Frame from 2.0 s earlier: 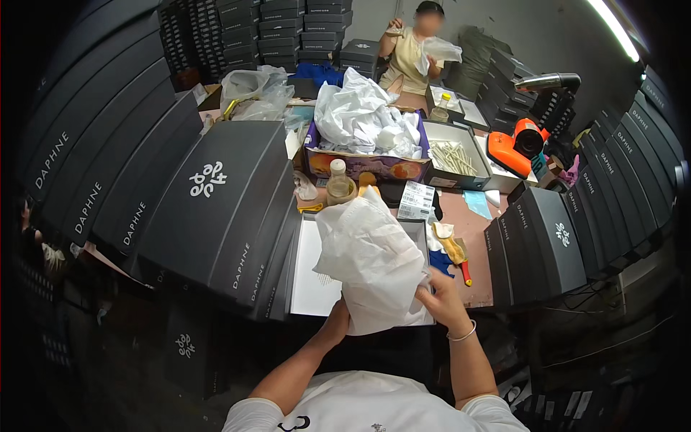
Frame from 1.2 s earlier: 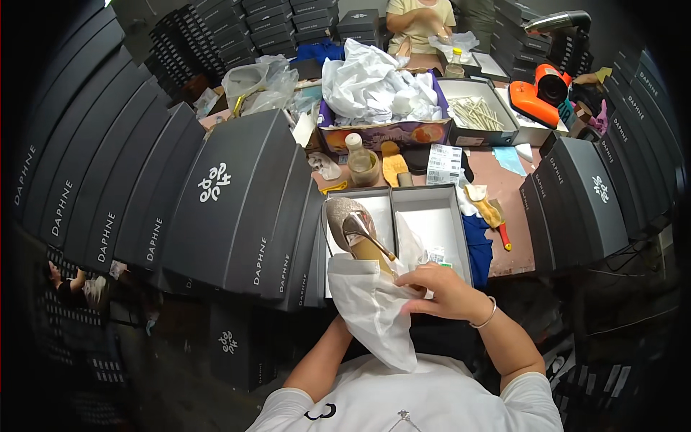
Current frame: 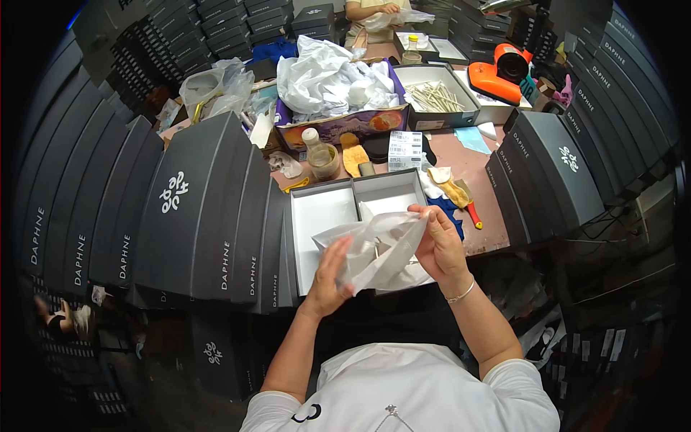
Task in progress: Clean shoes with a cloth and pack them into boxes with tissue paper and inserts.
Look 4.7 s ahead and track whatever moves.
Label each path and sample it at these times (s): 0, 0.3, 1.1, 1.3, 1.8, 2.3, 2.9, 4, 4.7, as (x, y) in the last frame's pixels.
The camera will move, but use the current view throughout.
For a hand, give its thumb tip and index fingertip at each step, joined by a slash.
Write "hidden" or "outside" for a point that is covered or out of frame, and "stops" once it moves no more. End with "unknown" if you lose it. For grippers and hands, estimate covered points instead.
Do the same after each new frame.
white translucent shoe bag: (378, 248) (375, 252) (358, 247) (353, 245) (416, 203) (390, 228) (404, 231) hidden hidden
dark grey shoebox base: (393, 211) (393, 211) (393, 211) (393, 211) (393, 211) (393, 211) (393, 211) (400, 246) hidden
dark grey DAPHNE shoebox lid: (322, 227) (322, 227) (322, 227) (322, 227) (322, 227) (330, 236) (342, 220) (406, 237) hidden
left hand: (357, 276)/(351, 244) (345, 268)/(343, 250) (345, 245)/(335, 215) (337, 215)/(342, 194) (384, 180)/(393, 177) (367, 273)/(357, 272) (339, 264)/(341, 269) (363, 259)/(371, 250) unknown
right hand: (433, 212)/(423, 215) (432, 209)/(419, 214) (361, 214)/(360, 219) (369, 207)/(358, 195) (426, 244)/(449, 201) (405, 239)/(402, 219) (451, 248)/(461, 218) (420, 221)/(423, 210) unknown

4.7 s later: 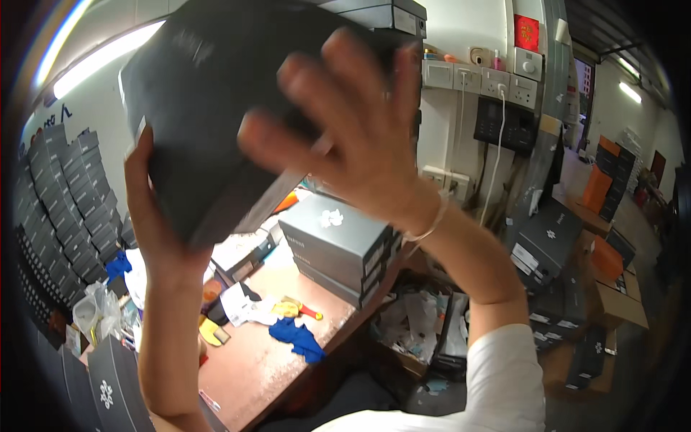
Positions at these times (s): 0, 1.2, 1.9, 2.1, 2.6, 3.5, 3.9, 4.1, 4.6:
dark grey shoebox base: (254, 146) outside outside outside outside outside hidden hidden hidden
dark grey DAPHNE shoebox lid: (232, 92) outside outside outside outside outside hidden hidden hidden
dark grey shoebox lid with white logo: (113, 389) (113, 389) (113, 389) (113, 389) (116, 397) (234, 390) (220, 377) (209, 381) (213, 369)
dark grey shoebox base: hidden hidden hidden hidden hidden hidden (233, 409) (221, 404) (212, 392)
left hand: (137, 138)/(184, 112) outside (333, 337)/(333, 308) (202, 424)/(176, 406) unknown
right hand: (284, 139)/(251, 117) outside (321, 268)/(303, 240) (277, 388)/(246, 368) (124, 408)/(130, 383) (267, 397)/(266, 377) (248, 388)/(241, 355) (239, 381)/(231, 351) (242, 370)/(239, 346)

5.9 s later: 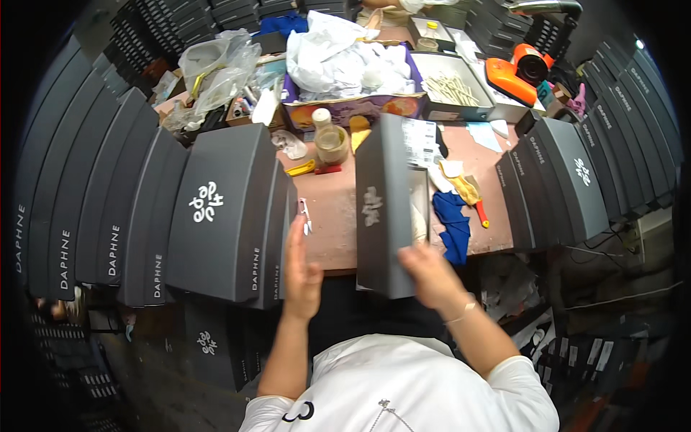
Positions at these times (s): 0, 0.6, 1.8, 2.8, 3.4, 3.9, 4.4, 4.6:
dark grey shoebox lid with white logo: (381, 207) (333, 224) stops
beige pointed kitten-heel shoe: hidden (382, 213) (390, 207) (392, 257) (357, 231) (342, 214) stops
beige pointed kitten-heel shoe: hidden (423, 199) (423, 199) (423, 199) (423, 199) (437, 206) (384, 263) (370, 263)
crumpled white tissue wad: hidden (389, 233) (397, 210) (385, 240) hidden hidden hidden hidden
crumpled white tissue wad: hidden (420, 223) (420, 223) (420, 223) hidden hidden (372, 245) (371, 245)
white oval foam insert: hidden hidden hidden hidden hidden (404, 218) (373, 285) (368, 285)
left hand: (332, 260)/(310, 220) (292, 276)/(283, 242) (379, 216)/(387, 206) (377, 246)/(394, 240) (346, 229)/(330, 210) (378, 156)/(392, 166) (338, 245)/(364, 234) (339, 251)/(361, 242)
right hand: (398, 252)/(391, 241) (395, 280)/(395, 248) (403, 238)/(407, 214) (390, 253)/(393, 233) (382, 215)/(391, 173) (408, 199)/(391, 195) (380, 258)/(386, 240) (385, 252)/(389, 244)

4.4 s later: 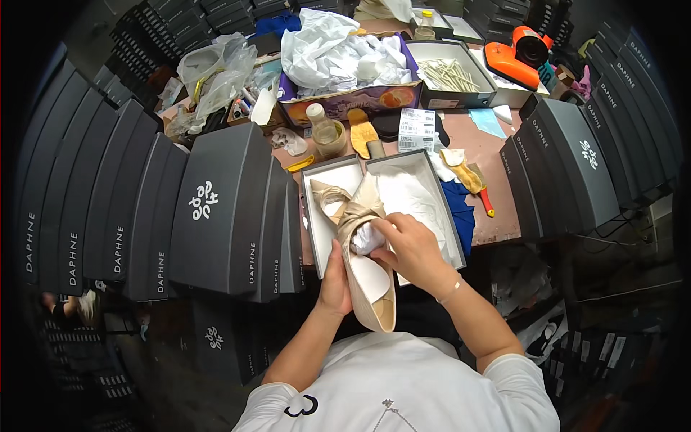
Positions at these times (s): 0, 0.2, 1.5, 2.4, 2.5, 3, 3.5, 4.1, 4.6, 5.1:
beige pointed kitten-heel shoe: (367, 254) (358, 255) (360, 276) (345, 270) (346, 270) (359, 278) (347, 251) (356, 271) (377, 285) (368, 263)
crumpled white tissue wad: (367, 237) (366, 238) (398, 196) (398, 196) (398, 196) (398, 196) (401, 204) (356, 261) (371, 262) hidden
white oval foam insert: (370, 278) (366, 277) hidden (410, 244) (372, 259) (359, 244) (348, 231) (355, 247) (373, 254) (370, 236)
left hand: (332, 238)/(360, 226) (336, 244)/(358, 235) (325, 272)/(356, 262) (334, 262)/(346, 249) (332, 262)/(343, 246) (360, 274)/(346, 254) (332, 250)/(344, 242) (358, 274)/(344, 252) (372, 280)/(367, 259) (358, 258)/(364, 235)
right hand: (375, 250)/(380, 231) (380, 244)/(383, 235) (357, 265)/(364, 255) (411, 244)/(401, 232) (393, 259)/(377, 247) (357, 231)/(340, 199) (402, 207)/(403, 195) (372, 263)/(374, 254) (372, 265)/(363, 213) (371, 248)/(380, 186)

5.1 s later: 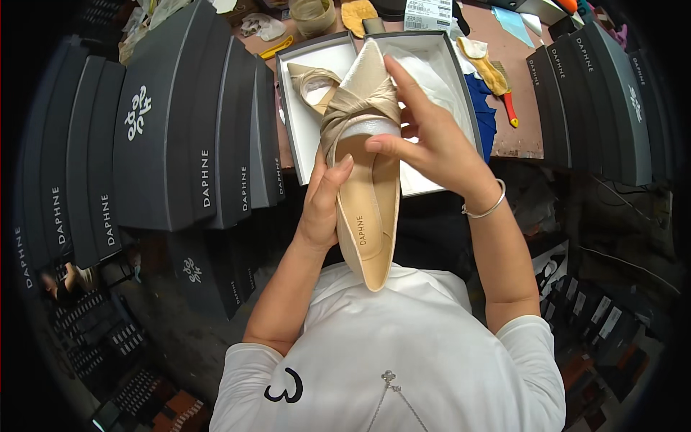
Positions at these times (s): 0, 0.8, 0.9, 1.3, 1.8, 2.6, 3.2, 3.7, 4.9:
beige pointed kitten-heel shoe: (316, 89) (316, 89) (337, 100) (319, 141) (332, 225) (332, 141) (346, 236) (330, 218) (325, 215)
beige pointed kitten-heel shoe: (365, 167) (444, 104) (465, 109) (442, 122) (414, 106) stops
yellow-stained cleaning cloth: (486, 68) (486, 68) (486, 68) (486, 68) (486, 68) (489, 47) (364, 244) (323, 241) (386, 148)
left hand: (351, 160)/(359, 128) (337, 107)/(305, 87) (323, 108)/(309, 104) (325, 135)/(349, 150) (344, 194)/(384, 198) (286, 146)/(344, 128) (316, 179)/(364, 168) (305, 188)/(342, 161) (291, 186)/(351, 163)
right hand: (370, 146)/(386, 59) (441, 173)/(450, 103) (473, 168)/(457, 116) (487, 179)/(435, 139) (453, 130)/(478, 96) (486, 58)/(487, 53) (386, 209)/(382, 202) (349, 195)/(348, 188) (387, 124)/(377, 142)

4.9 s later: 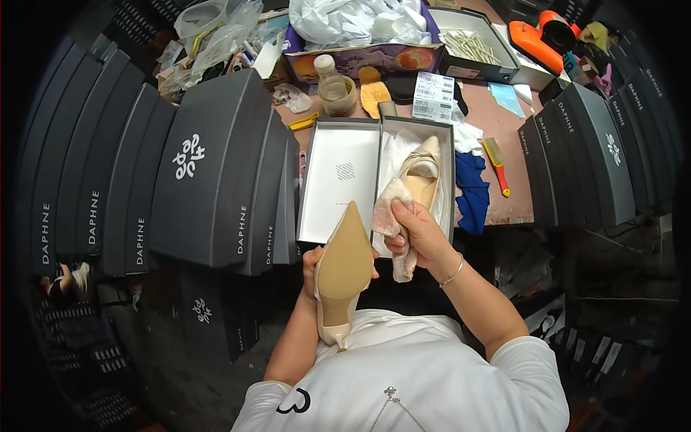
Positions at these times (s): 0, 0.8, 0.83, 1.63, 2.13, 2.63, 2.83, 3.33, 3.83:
beige pointed kitten-heel shoe: (343, 272) (330, 263) (329, 264) (318, 267) (335, 277) (339, 261) (340, 255) (336, 253) (334, 257)
yellow-stained cleaning cloth: (394, 221) (386, 190) (383, 190) (361, 220) (413, 238) (363, 118) (331, 81) (333, 82) (339, 94)
left hand: (314, 248)/(365, 233) (306, 239)/(348, 215) (299, 240)/(345, 215) (279, 248)/(331, 217) (306, 248)/(352, 228) (315, 230)/(356, 218) (316, 227)/(352, 210) (313, 224)/(351, 209) (311, 225)/(346, 208)
right hand: (396, 201)/(387, 216) (392, 210)/(393, 206) (387, 215)/(393, 208) (370, 268)/(368, 237) (390, 246)/(391, 230) (368, 107)/(355, 78) (351, 70)/(329, 48) (347, 69)/(341, 44) (350, 75)/(348, 50)

